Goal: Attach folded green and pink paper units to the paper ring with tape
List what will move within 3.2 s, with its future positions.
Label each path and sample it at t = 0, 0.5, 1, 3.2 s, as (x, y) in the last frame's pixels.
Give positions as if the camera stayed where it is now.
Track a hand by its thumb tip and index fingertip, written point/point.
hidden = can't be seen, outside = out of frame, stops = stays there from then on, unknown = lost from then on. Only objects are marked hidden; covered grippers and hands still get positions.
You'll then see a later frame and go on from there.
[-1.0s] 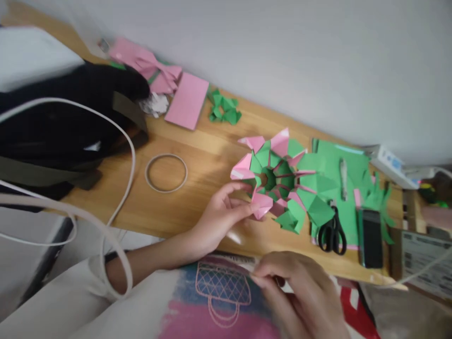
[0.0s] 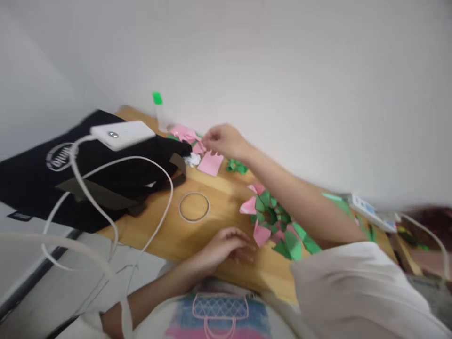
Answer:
green and pink origami flower ring: (272, 217) (285, 209) (279, 202) hidden
left hand: (250, 242)/(249, 243) (263, 241)/(263, 243) (270, 244)/(268, 242) unknown
right hand: (205, 145)/(201, 149) (256, 259)/(248, 261) (271, 245)/(266, 239) (238, 187)/(234, 190)

